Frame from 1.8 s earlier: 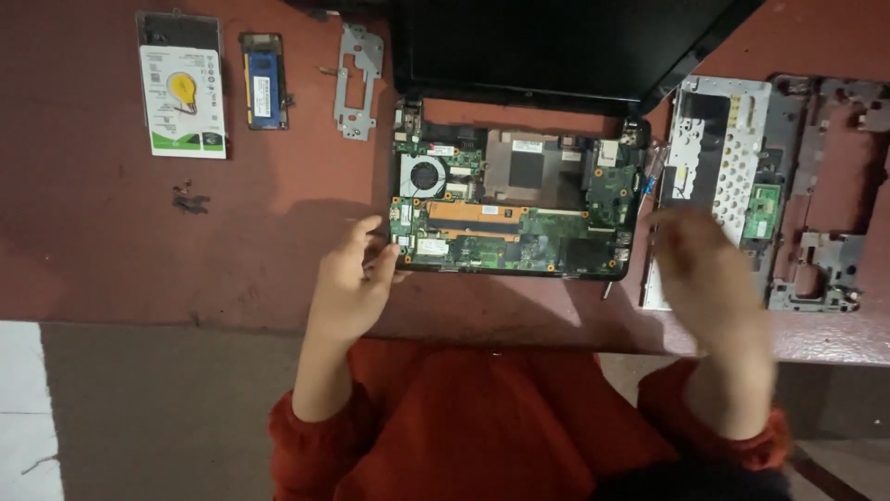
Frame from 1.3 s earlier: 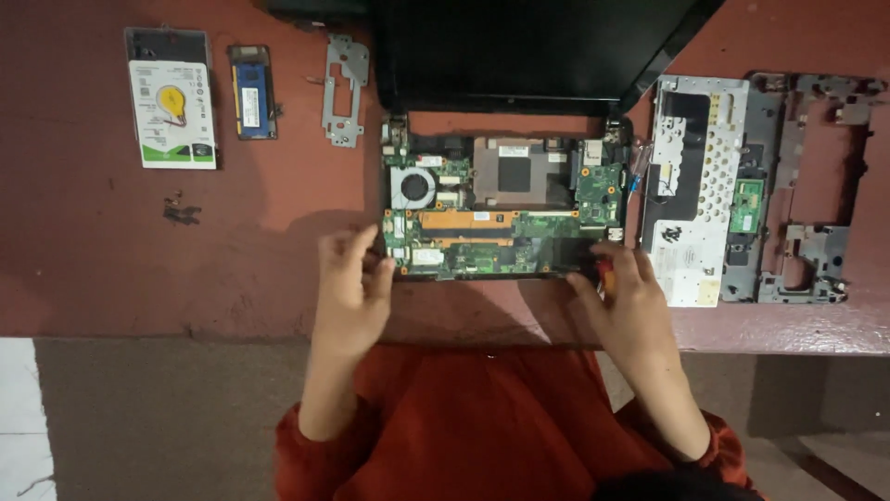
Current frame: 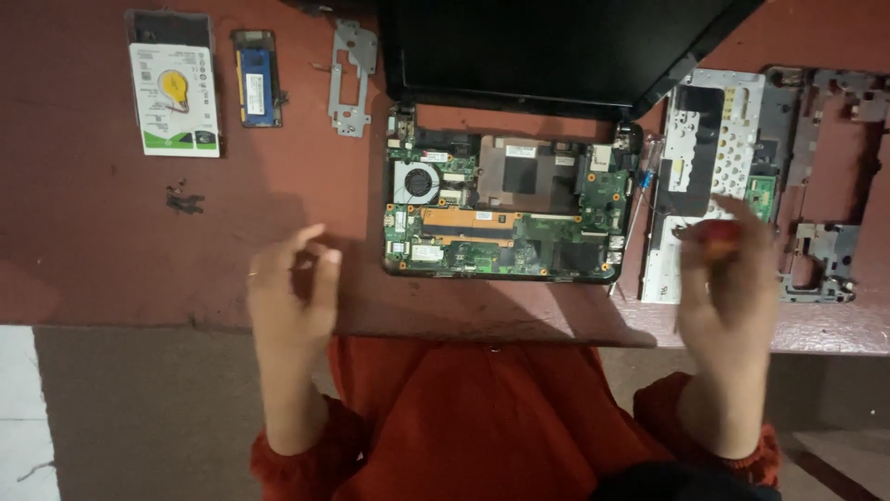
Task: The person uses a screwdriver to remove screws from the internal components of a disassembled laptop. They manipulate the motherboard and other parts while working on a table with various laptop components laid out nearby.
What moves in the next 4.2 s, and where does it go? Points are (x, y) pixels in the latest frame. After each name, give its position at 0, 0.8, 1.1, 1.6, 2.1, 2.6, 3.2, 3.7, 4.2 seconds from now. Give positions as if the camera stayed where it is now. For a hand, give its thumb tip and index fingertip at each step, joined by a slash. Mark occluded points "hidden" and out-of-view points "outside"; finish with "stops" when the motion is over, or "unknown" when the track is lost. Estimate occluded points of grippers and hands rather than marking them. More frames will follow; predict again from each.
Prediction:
yellow screwdriver with red cap: (712, 242) (493, 183) (470, 173) (482, 185) (548, 217) (557, 216) (532, 191) (636, 216) (683, 307)
pile of small black screws: (184, 199) (184, 199) (198, 193) hidden hidden hidden hidden (301, 205) (301, 205)
tiny black screw: hidden hidden hidden hidden hidden hidden hidden (407, 208) (491, 249)
left hand: (332, 256)/(322, 230) (168, 201)/(136, 185) (192, 191)/(142, 173) (204, 197)/(177, 178) (322, 210)/(301, 190) (313, 204)/(288, 188) (287, 194)/(289, 193) (366, 214)/(386, 206) (474, 247)/(491, 243)
right hand: (688, 254)/(707, 203) (503, 163)/(540, 114) (482, 149)/(506, 104) (493, 164)/(517, 123) (570, 191)/(592, 160) (574, 194)/(604, 160) (548, 165)/(576, 130) (668, 228)/(727, 187) (725, 340)/(826, 307)

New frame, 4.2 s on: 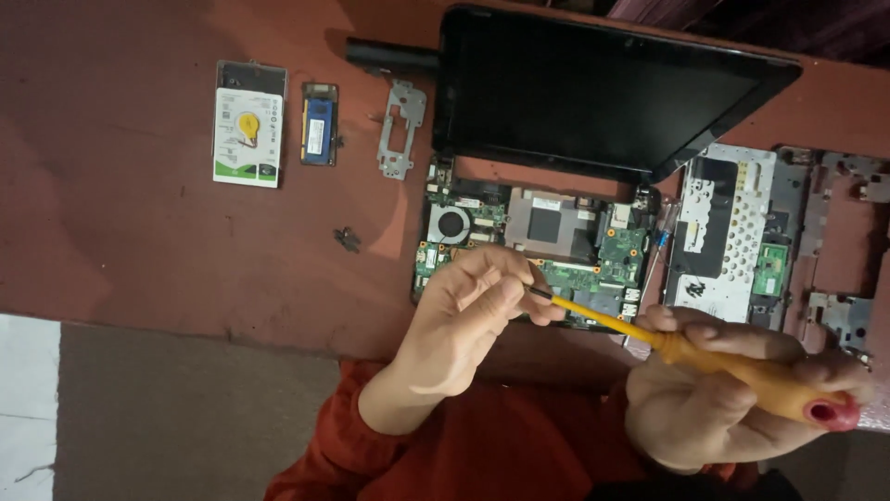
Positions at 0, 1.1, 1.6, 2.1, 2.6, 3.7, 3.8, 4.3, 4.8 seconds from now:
yellow screwdriver with red cap: (699, 356) (585, 217) (546, 215) (526, 213) hidden (538, 217) (532, 221) (533, 210) (530, 220)
tiny black screw: (528, 288) (509, 212) (493, 209) hidden hidden hidden hidden hidden hidden
left hand: (513, 285)/(528, 283) (492, 236)/(483, 218) (490, 239)/(484, 216) (492, 229)/(517, 201) (510, 213)/(522, 232) (528, 226)/(535, 215) (528, 231)/(542, 218) (530, 229)/(523, 210) (526, 239)/(549, 199)
right hand: (739, 390)/(832, 366) (578, 217)/(636, 203) (529, 224)/(558, 202) (527, 226)/(537, 196) (541, 247)/(507, 222) (497, 231)/(562, 207) (521, 253)/(518, 180) (497, 217)/(554, 191) (528, 228)/(539, 203)

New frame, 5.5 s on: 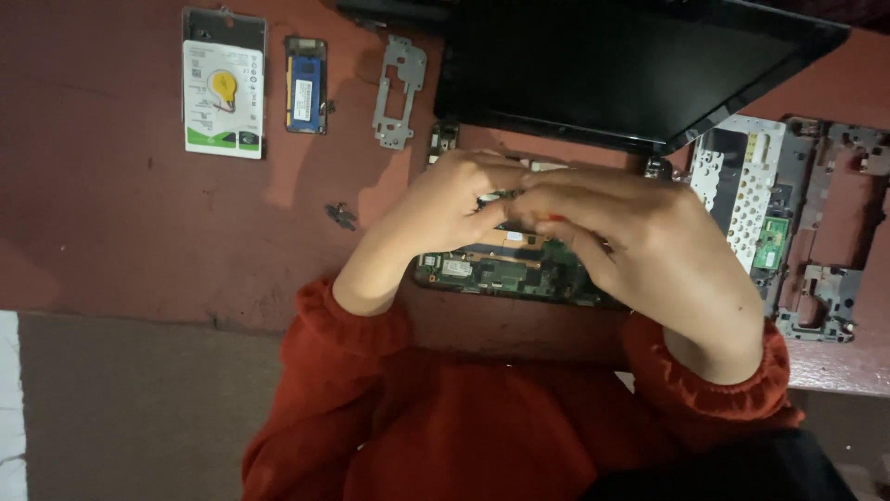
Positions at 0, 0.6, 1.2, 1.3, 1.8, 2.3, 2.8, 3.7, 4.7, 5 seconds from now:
yellow screwdriver with red cap: (542, 217) (553, 205) (540, 198) (534, 194) (555, 203) (610, 254) (684, 284) (663, 286) (546, 158) (536, 156)
tiny black screw: hidden hidden hidden hidden hidden (431, 220) (536, 254) (507, 242) (477, 158) (473, 158)
left hand: (533, 202)/(548, 197) (367, 220)/(353, 206) (333, 202)/(330, 196) (334, 199)/(331, 195) (338, 200)/(338, 207) (418, 225)/(414, 231) (521, 265)/(506, 198) (538, 268)/(503, 198) (496, 217)/(472, 174) (494, 216)/(468, 177)
right hand: (539, 227)/(518, 210) (556, 210)/(568, 190) (547, 205)/(565, 188) (545, 204)/(561, 186) (561, 218)/(577, 194) (650, 268)/(687, 252) (753, 313)/(798, 297) (708, 310)/(775, 309) (537, 162)/(583, 144) (522, 161)/(566, 138)

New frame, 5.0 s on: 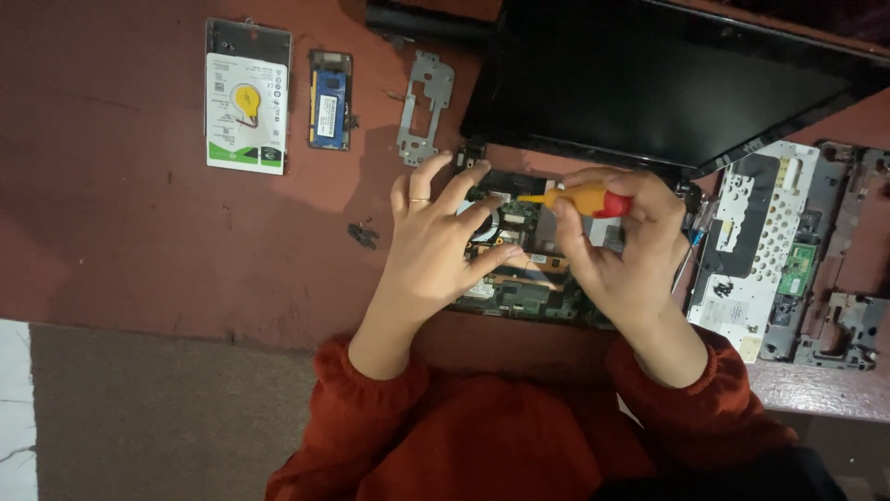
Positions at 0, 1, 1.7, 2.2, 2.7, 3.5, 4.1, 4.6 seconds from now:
yellow screwdriver with red cap: (574, 199) (579, 197) (573, 201) (577, 203) (568, 200) (565, 207) (572, 230) (632, 240)
left hand: (521, 248)/(495, 205) (567, 204)/(576, 182) (548, 207)/(552, 195) (555, 216)/(564, 200) (556, 227)/(575, 177) (575, 247)/(579, 189) (517, 227)/(527, 181) (329, 248)/(317, 225)
right hand: (559, 202)/(608, 185) (565, 228)/(614, 138) (556, 232)/(593, 156) (534, 231)/(600, 208) (543, 172)/(622, 212) (584, 208)/(592, 206) (556, 237)/(583, 199) (670, 222)/(699, 206)

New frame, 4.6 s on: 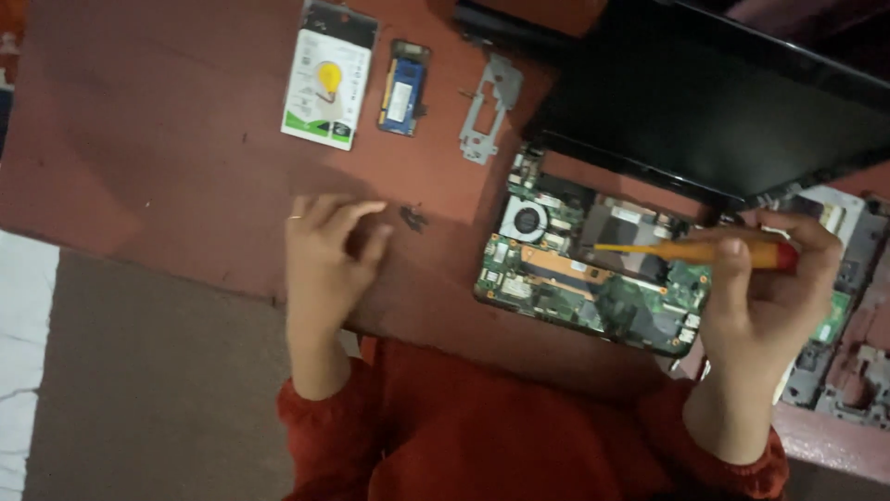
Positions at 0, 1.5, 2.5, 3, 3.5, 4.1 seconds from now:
yellow screwdriver with red cap: (691, 252) (711, 296) (810, 419) (706, 386) (693, 383) (692, 391)
tiny black screw: hidden (562, 257) (676, 341) (645, 348) (653, 350) hidden
left hand: (388, 224)/(381, 201) (540, 244)/(553, 254) (639, 327)/(643, 327) (608, 356)/(618, 310) (601, 349)/(616, 312) (677, 422)/(704, 367)
right hand: (733, 238)/(764, 227) (807, 308)/(822, 300) (853, 452)/outside (702, 388)/(706, 382) (682, 391)/(709, 398) (661, 405)/(722, 401)

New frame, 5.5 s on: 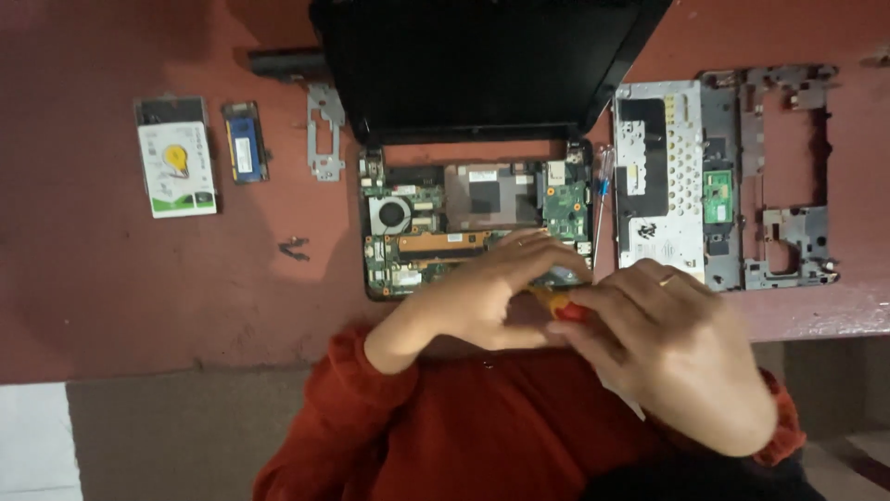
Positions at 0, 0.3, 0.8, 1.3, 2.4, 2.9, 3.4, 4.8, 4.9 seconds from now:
yellow screwdriver with red cap: (559, 305) (560, 306) (550, 301) (567, 321) (575, 277) (512, 269) (453, 249) (554, 286) (551, 297)
left hand: (564, 331)/(588, 281) (562, 324)/(575, 305) (544, 338)/(583, 292) (556, 329)/(567, 316) (505, 304)/(503, 238) (262, 255)/(261, 246) (279, 234)/(283, 235) (394, 248)/(407, 241) (394, 243)/(406, 239)
right hand: (557, 326)/(582, 299) (529, 334)/(580, 300) (571, 337)/(556, 304) (548, 376)/(568, 295) (588, 282)/(594, 260) (525, 278)/(551, 228) (472, 247)/(488, 206) (640, 305)/(657, 292) (630, 322)/(652, 319)

